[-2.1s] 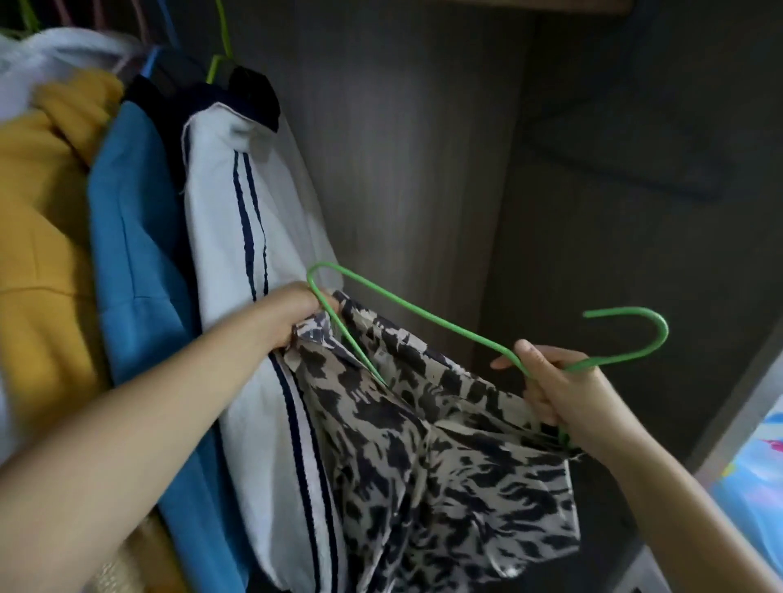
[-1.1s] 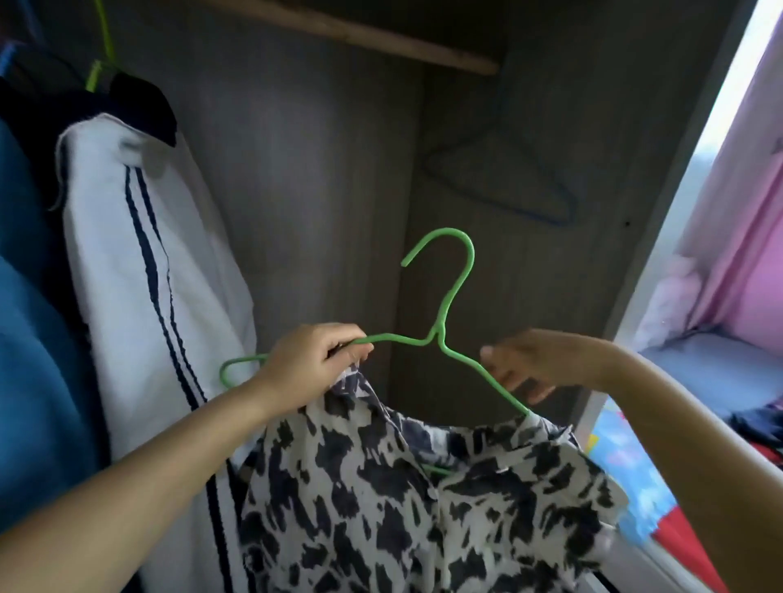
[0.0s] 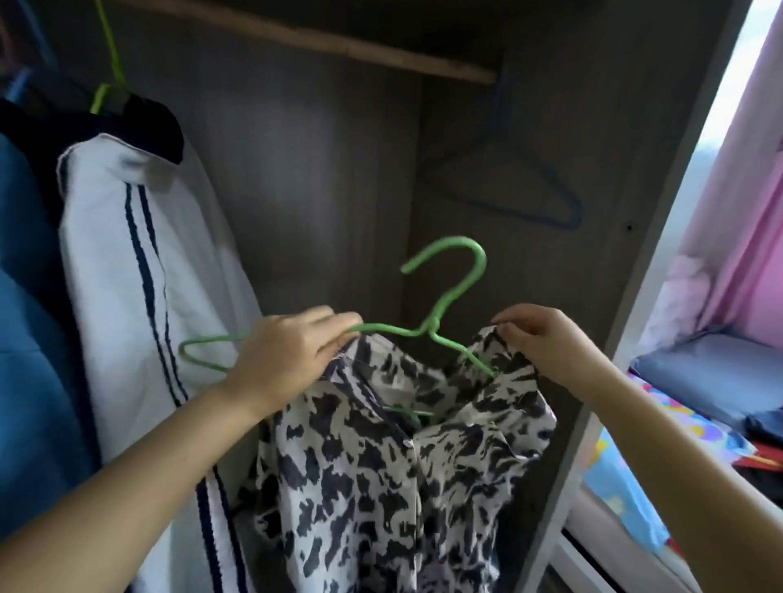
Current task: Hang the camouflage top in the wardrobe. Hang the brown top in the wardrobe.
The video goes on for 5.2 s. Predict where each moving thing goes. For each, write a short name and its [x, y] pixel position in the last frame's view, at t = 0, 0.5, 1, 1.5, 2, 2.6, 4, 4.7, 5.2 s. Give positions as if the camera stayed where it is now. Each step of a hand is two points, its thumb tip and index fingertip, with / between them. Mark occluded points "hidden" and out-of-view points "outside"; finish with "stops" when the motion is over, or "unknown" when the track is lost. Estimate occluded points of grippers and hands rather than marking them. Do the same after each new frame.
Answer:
camouflage patterned top: [398, 471] [423, 483] [397, 478] [408, 467] [380, 406] [389, 253] [347, 387] stops
green wire hanger: [422, 340] [379, 318] [332, 306] [343, 297] [323, 232] [337, 69] hidden hidden hidden
left hand: [356, 326]/[358, 318] [320, 317]/[330, 301] [284, 320]/[295, 309] [294, 313]/[300, 303] [274, 250]/[294, 245] [389, 230]/[354, 188] [615, 436]/[602, 391] outside outside
right hand: [498, 324]/[491, 328] [484, 335]/[475, 338] [528, 374]/[555, 399] [519, 377]/[500, 360] [537, 253]/[554, 223] [441, 106]/[424, 95] [641, 457]/[620, 430] outside outside

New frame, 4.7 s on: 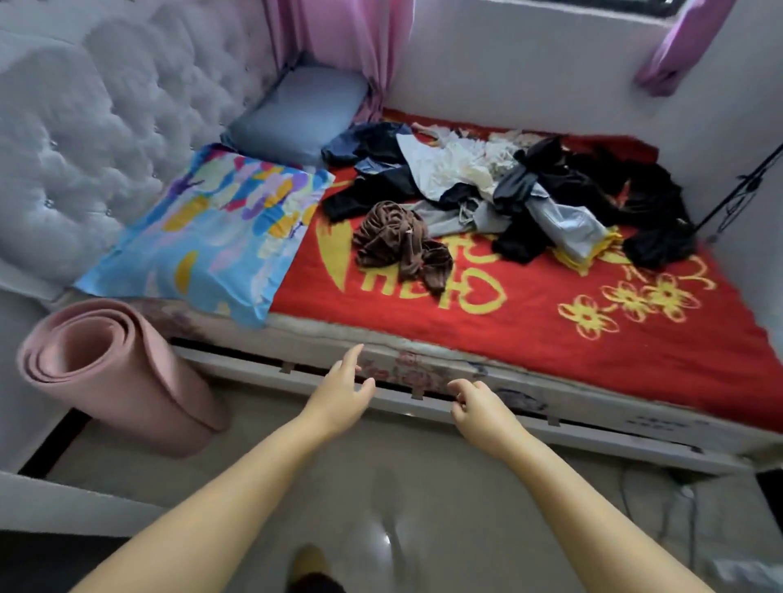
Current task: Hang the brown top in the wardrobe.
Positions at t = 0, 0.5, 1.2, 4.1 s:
brown top: [399, 242] [399, 242] [399, 233] outside
left hand: [372, 375]/[363, 341] [362, 280]/[360, 263] [389, 251]/[383, 232] unknown
right hand: [451, 397]/[446, 381] [424, 302]/[423, 296] [417, 247]/[419, 238] outside

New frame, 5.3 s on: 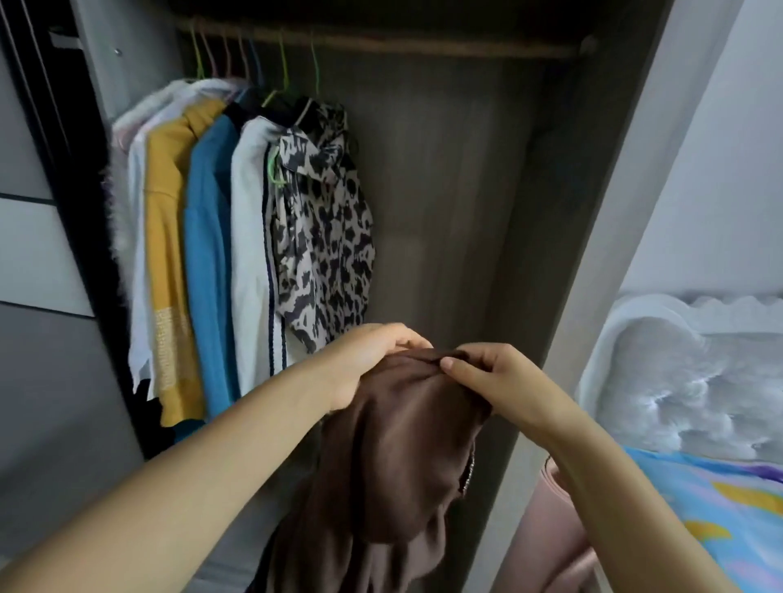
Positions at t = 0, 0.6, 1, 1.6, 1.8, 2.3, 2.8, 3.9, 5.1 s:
brown top: [385, 471] [386, 402] [374, 377] [353, 363] [377, 369] [435, 405] [383, 383] [398, 300] [357, 403]
blue wire hanger: hidden [558, 150] [558, 150] [558, 150] [558, 150] [558, 150] [558, 150] [554, 145] [453, 251]
left hand: [421, 342]/[439, 354] [402, 310]/[412, 312] [358, 301]/[368, 318] [359, 230]/[369, 249] [361, 319]/[370, 318] [381, 261]/[383, 264] [424, 265]/[411, 294] [422, 203]/[427, 213] [387, 300]/[383, 312]
right hand: [439, 358]/[434, 379] [436, 321]/[414, 326] [430, 253]/[400, 250] [391, 273]/[398, 285] [449, 232]/[445, 230] [512, 289]/[511, 293] [391, 298]/[395, 317] [530, 126]/[551, 109] [459, 240]/[432, 242]

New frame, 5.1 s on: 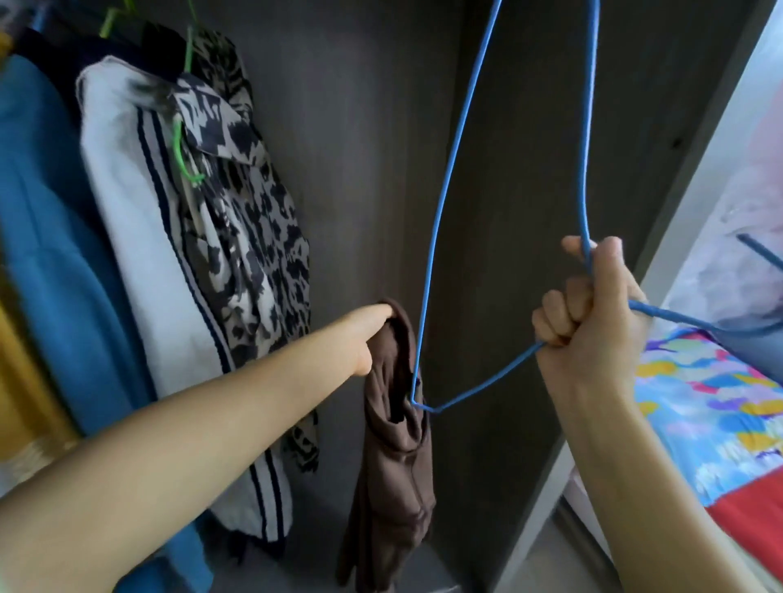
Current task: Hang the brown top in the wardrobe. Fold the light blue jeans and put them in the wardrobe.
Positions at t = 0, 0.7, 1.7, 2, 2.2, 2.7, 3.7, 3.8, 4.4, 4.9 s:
brown top: [391, 452] [446, 503] [466, 430] [479, 352] [402, 273] [294, 217] [273, 260] [273, 260] hidden hidden
blue wire hanger: [538, 245] [490, 434] [486, 251] [434, 108] [330, 39] outside [227, 31] hidden hidden hidden
left hand: [399, 316]/[401, 334] [316, 316]/[323, 320] [392, 260]/[385, 279] [427, 205]/[381, 176] [481, 249]/[411, 172] [285, 155]/[266, 70] [365, 354]/[384, 305] [406, 399]/[428, 357] outside outside
right hand: [605, 235]/[558, 243] [460, 415]/[454, 449] [611, 361]/[578, 356] [522, 181]/[496, 199] [391, 95]/[383, 130] [250, 22]/[241, 41] [425, 327]/[432, 289] [473, 391]/[479, 352] outside outside

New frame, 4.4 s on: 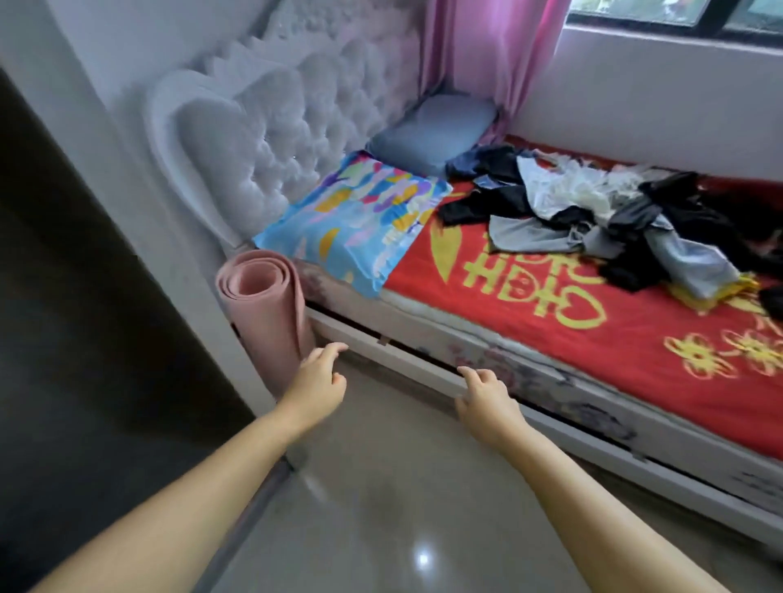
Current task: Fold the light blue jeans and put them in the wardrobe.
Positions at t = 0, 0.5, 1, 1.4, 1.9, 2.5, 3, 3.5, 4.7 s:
light blue denim garment: [689, 259] [689, 259] [689, 259] [689, 259] [689, 259] [692, 261] [679, 254] [673, 225] [614, 194]
left hand: [332, 373]/[345, 343] [524, 356]/[527, 338] [537, 288]/[540, 280] [577, 275]/[579, 270] [652, 277]/[651, 272] [654, 258]/[654, 261] [648, 252]/[647, 258] [658, 242]/[648, 243] [603, 175]/[610, 182]
right hand: [460, 390]/[460, 365] [616, 411]/[612, 394] [633, 365]/[635, 360] [661, 341]/[664, 338] [724, 306]/[721, 303] [687, 288]/[682, 275] [676, 294]/[666, 293] [660, 275]/[664, 263] [661, 210]/[670, 190]

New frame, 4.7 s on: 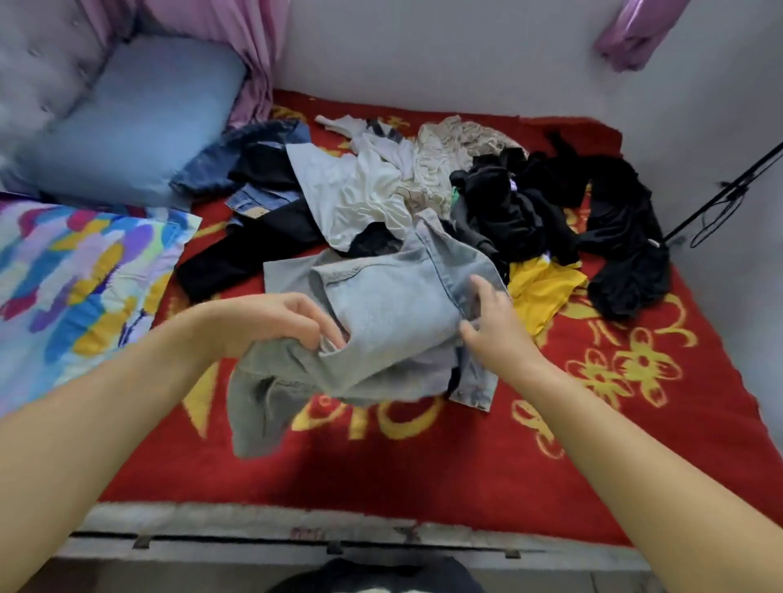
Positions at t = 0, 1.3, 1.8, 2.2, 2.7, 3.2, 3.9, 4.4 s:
light blue denim garment: [373, 330] [312, 426] [310, 399] [372, 314] [420, 263] [419, 273] [436, 236] [476, 87]
left hand: [321, 349]/[343, 356] [303, 304]/[318, 307] [295, 246]/[292, 254] [315, 244]/[314, 153] [329, 0]/outside [333, 102]/[315, 94] outside outside
right hand: [459, 321]/[466, 273] [317, 372]/[297, 365] [343, 312]/[349, 327] [437, 169]/[430, 165] [554, 133]/[535, 98] [617, 120]/[603, 88] outside outside

